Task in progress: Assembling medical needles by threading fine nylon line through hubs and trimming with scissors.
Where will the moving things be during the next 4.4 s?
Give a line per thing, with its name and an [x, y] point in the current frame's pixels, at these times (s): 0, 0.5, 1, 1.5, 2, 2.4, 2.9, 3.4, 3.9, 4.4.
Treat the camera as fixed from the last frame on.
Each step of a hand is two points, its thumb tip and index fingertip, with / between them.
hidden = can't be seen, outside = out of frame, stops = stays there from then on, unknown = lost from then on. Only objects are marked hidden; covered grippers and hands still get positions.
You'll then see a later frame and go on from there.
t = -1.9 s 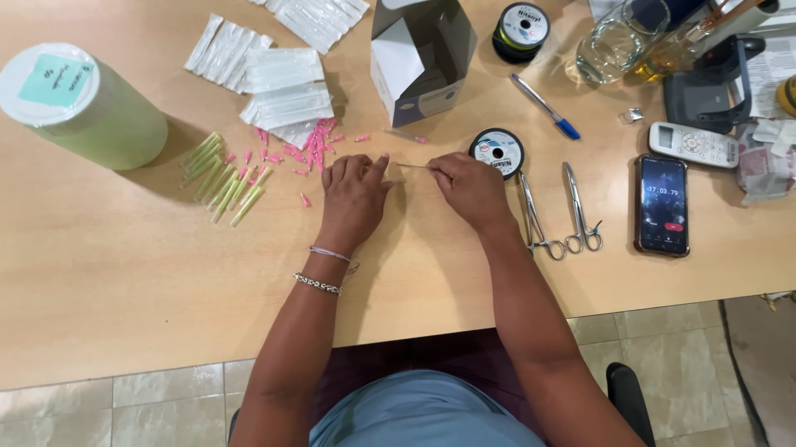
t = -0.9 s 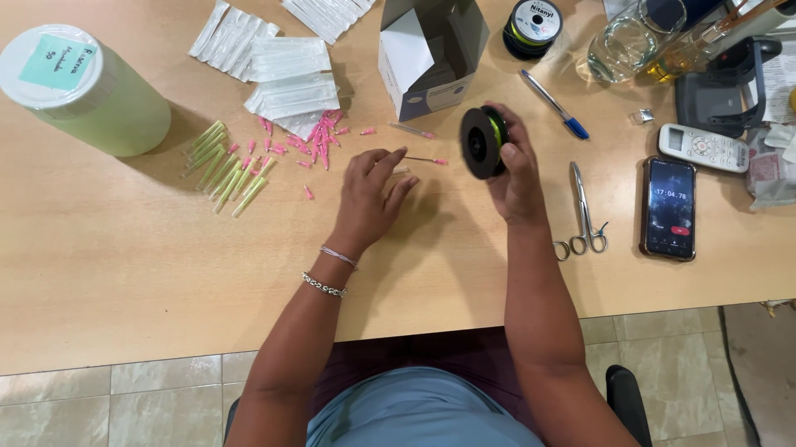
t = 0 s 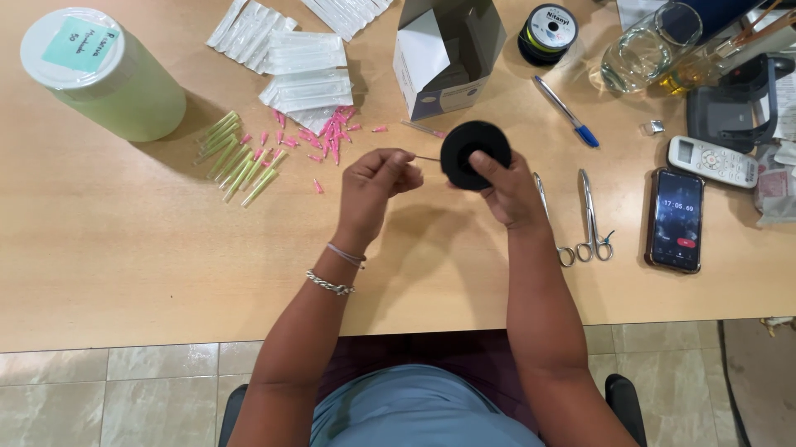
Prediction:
black spool of green nylon line: [475, 155] [537, 128] [547, 133] [502, 198] [531, 225] [544, 210] [527, 214] [558, 199] [534, 196] [521, 129]
left hand: [401, 154]/[411, 156] [261, 130]/[272, 126] [156, 135]/[165, 131] outside outside [98, 131]/[80, 134] [157, 172]/[141, 163] [298, 167]/[293, 141] [491, 214]/[495, 212] [495, 173]/[497, 172]
right hand: [470, 152]/[471, 153] [543, 124]/[541, 135] [557, 123]/[561, 129] [501, 224]/[500, 183] [542, 252]/[565, 201] [544, 238]/[573, 192] [531, 234]/[562, 214] [565, 216]/[601, 207] [544, 207]/[570, 202] [526, 127]/[545, 129]

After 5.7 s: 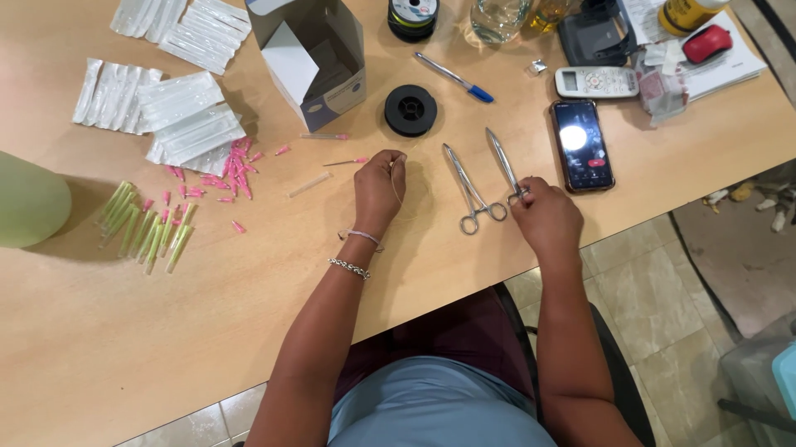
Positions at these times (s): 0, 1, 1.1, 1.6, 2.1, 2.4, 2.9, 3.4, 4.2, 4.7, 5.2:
needle with pink hub: [346, 161] [346, 161] [346, 161] [346, 161] [346, 161] [346, 161] [334, 161] [319, 161] [276, 168] [272, 171] [279, 173]
steel scissors: [506, 168] [448, 166] [445, 164] [511, 149] [516, 151] [500, 164] stops
length of fine green nylon line: [396, 181] [395, 182] [395, 182] [400, 184] [407, 188] [413, 190] [400, 156] [386, 119] [307, 183] [304, 189] [301, 189]
left hand: [401, 160]/[406, 161] [401, 161]/[406, 158] [401, 161]/[406, 158] [383, 157]/[385, 154] [361, 170]/[360, 160] [405, 192]/[408, 188] [362, 164]/[362, 156] [305, 157]/[297, 141] [261, 166]/[253, 159] stops
right hand: [517, 202]/[521, 188] [457, 180]/[466, 199] [452, 180]/[463, 193] [517, 186]/[527, 171] [529, 178]/[532, 165] [418, 187]/[413, 172] [481, 157]/[479, 153] [403, 109]/[408, 104] [323, 173]/[322, 179] [326, 181]/[319, 190] [326, 183]/[317, 193]

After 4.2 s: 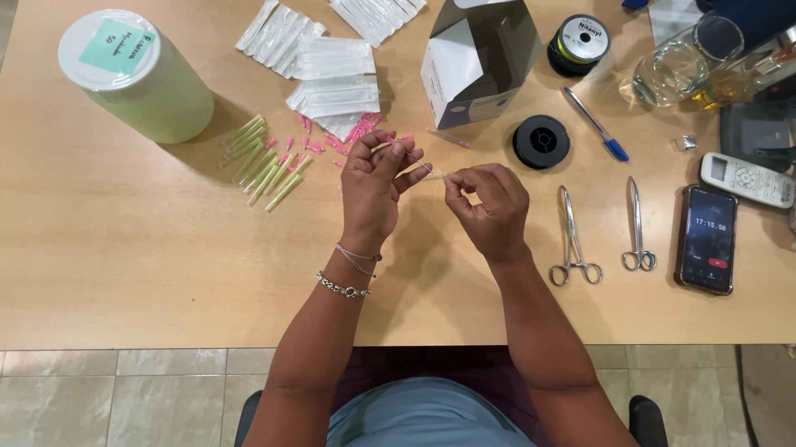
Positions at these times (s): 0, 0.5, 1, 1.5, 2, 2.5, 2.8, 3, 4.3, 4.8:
needle with pink hub: [407, 150] [402, 152] [408, 157] [408, 158] [409, 158] [393, 150] [413, 162] [419, 164] [459, 199] [451, 192]
length of fine green nylon line: [438, 176] [433, 181] [431, 181] [431, 181] [427, 180] [426, 178] [426, 176] [431, 183] [461, 230] [455, 234]
left hand: [397, 145]/[391, 135] [399, 145]/[390, 135] [401, 146]/[393, 138] [401, 147]/[393, 138] [401, 146]/[394, 140] [388, 140]/[379, 134] [402, 146]/[383, 124] [412, 152]/[386, 126] [464, 192]/[459, 175] [456, 187]/[453, 170]
right hand: [456, 172]/[455, 178] [456, 181]/[450, 188] [455, 183]/[447, 190] [454, 184]/[446, 190] [434, 181]/[443, 183] [439, 184]/[446, 184] [435, 184]/[441, 181] [432, 182]/[446, 177] [497, 152]/[496, 157] [589, 132]/[596, 140]

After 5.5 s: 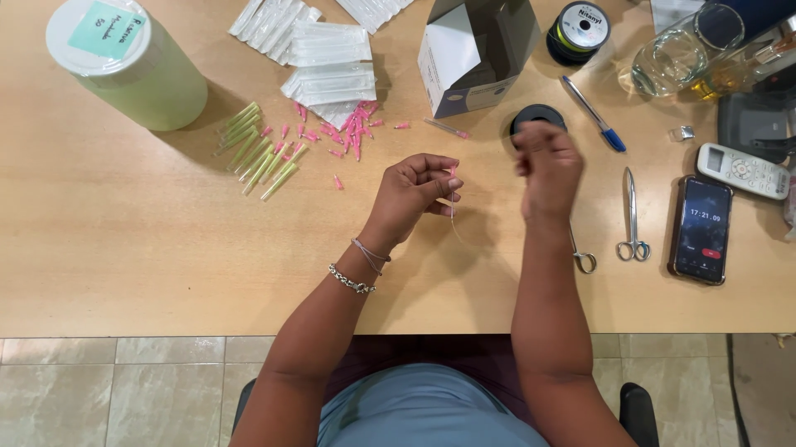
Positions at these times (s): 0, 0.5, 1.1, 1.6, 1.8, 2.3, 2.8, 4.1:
needle with pink hub: [453, 190] [451, 194] [451, 193] [453, 195] [454, 195] [450, 191] [455, 195] [346, 137]
length of fine green nylon line: [459, 236] [457, 245] [458, 240] [455, 232] [463, 169] [454, 165] [458, 169] hidden
left hand: [458, 181]/[454, 165] [457, 181]/[453, 166] [456, 181]/[453, 166] [459, 185]/[456, 168] [460, 185]/[458, 169] [456, 181]/[454, 166] [460, 185]/[451, 166] [333, 125]/[336, 117]
right hand: [528, 128]/[526, 130] [450, 166]/[451, 156] [458, 163]/[459, 156] [462, 164]/[463, 161] [474, 153]/[475, 152] [468, 155]/[464, 151] [467, 159]/[465, 165] [480, 173]/[473, 166]

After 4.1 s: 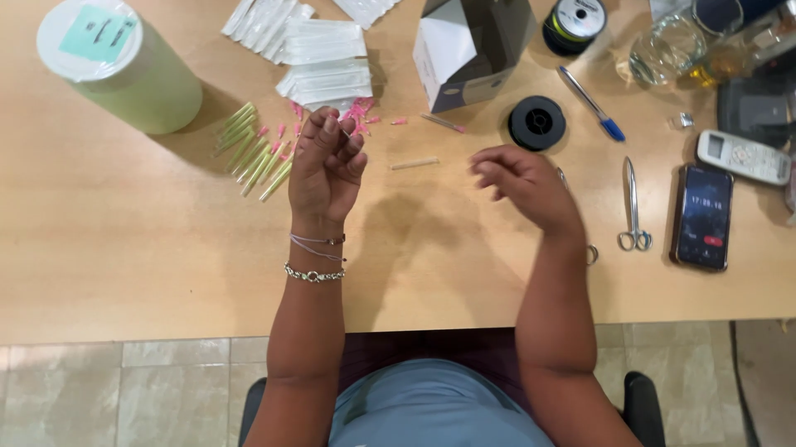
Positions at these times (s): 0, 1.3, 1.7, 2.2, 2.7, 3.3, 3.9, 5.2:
needle with pink hub: [345, 133] [460, 147] [459, 145] [455, 144] [457, 147] [456, 148] [459, 149] [455, 155]
curved steel forceps: [590, 252] [454, 223] [443, 197] stops
left hand: [331, 121]/[334, 113] [432, 152]/[423, 150] [432, 150]/[424, 149] [435, 149]/[430, 143] [434, 153]/[436, 156] [434, 155]/[436, 161] [433, 155]/[434, 156] [434, 156]/[435, 164]
right hand: [480, 165]/[473, 158] [421, 276]/[435, 247] [416, 244]/[432, 236] [416, 233]/[437, 236] [417, 236]/[440, 236] [419, 235]/[442, 237] [420, 233]/[442, 239] [419, 233]/[433, 244]

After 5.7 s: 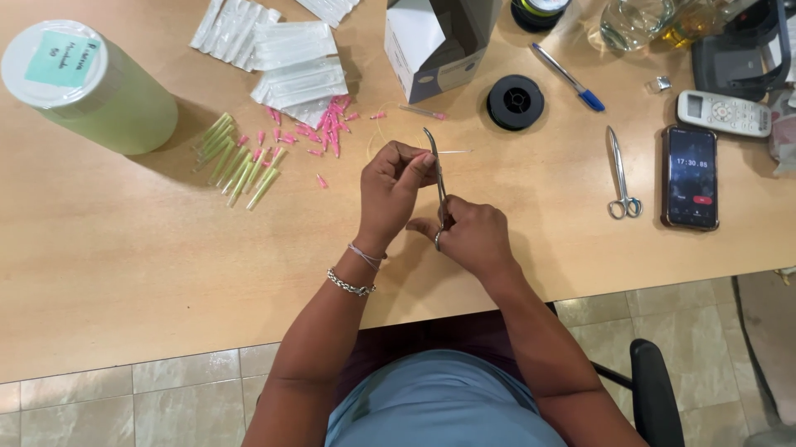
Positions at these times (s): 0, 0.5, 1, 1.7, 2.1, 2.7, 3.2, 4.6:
needle with pink hub: [449, 151] [454, 144] [444, 133] [468, 159] hidden hidden hidden hidden
curved steel forceps: [440, 186] [449, 197] [550, 176] stops
length of fine green nylon line: [374, 139] [387, 134] [386, 130] [374, 156] [412, 140] [466, 118] [509, 100] [438, 156]
left hand: [425, 153]/[425, 158] [430, 150]/[435, 151] [417, 145]/[426, 145] [440, 161]/[447, 167] [414, 143]/[416, 150] [209, 153]/[203, 135] [355, 129]/[349, 120] [440, 165]/[440, 163]
right hand: [434, 219]/[450, 226] [421, 241]/[434, 237] [549, 221]/[574, 194] [456, 167]/[454, 160] [591, 133]/[590, 144] [686, 99]/[678, 75] [453, 141]/[454, 137] [445, 147]/[437, 142]

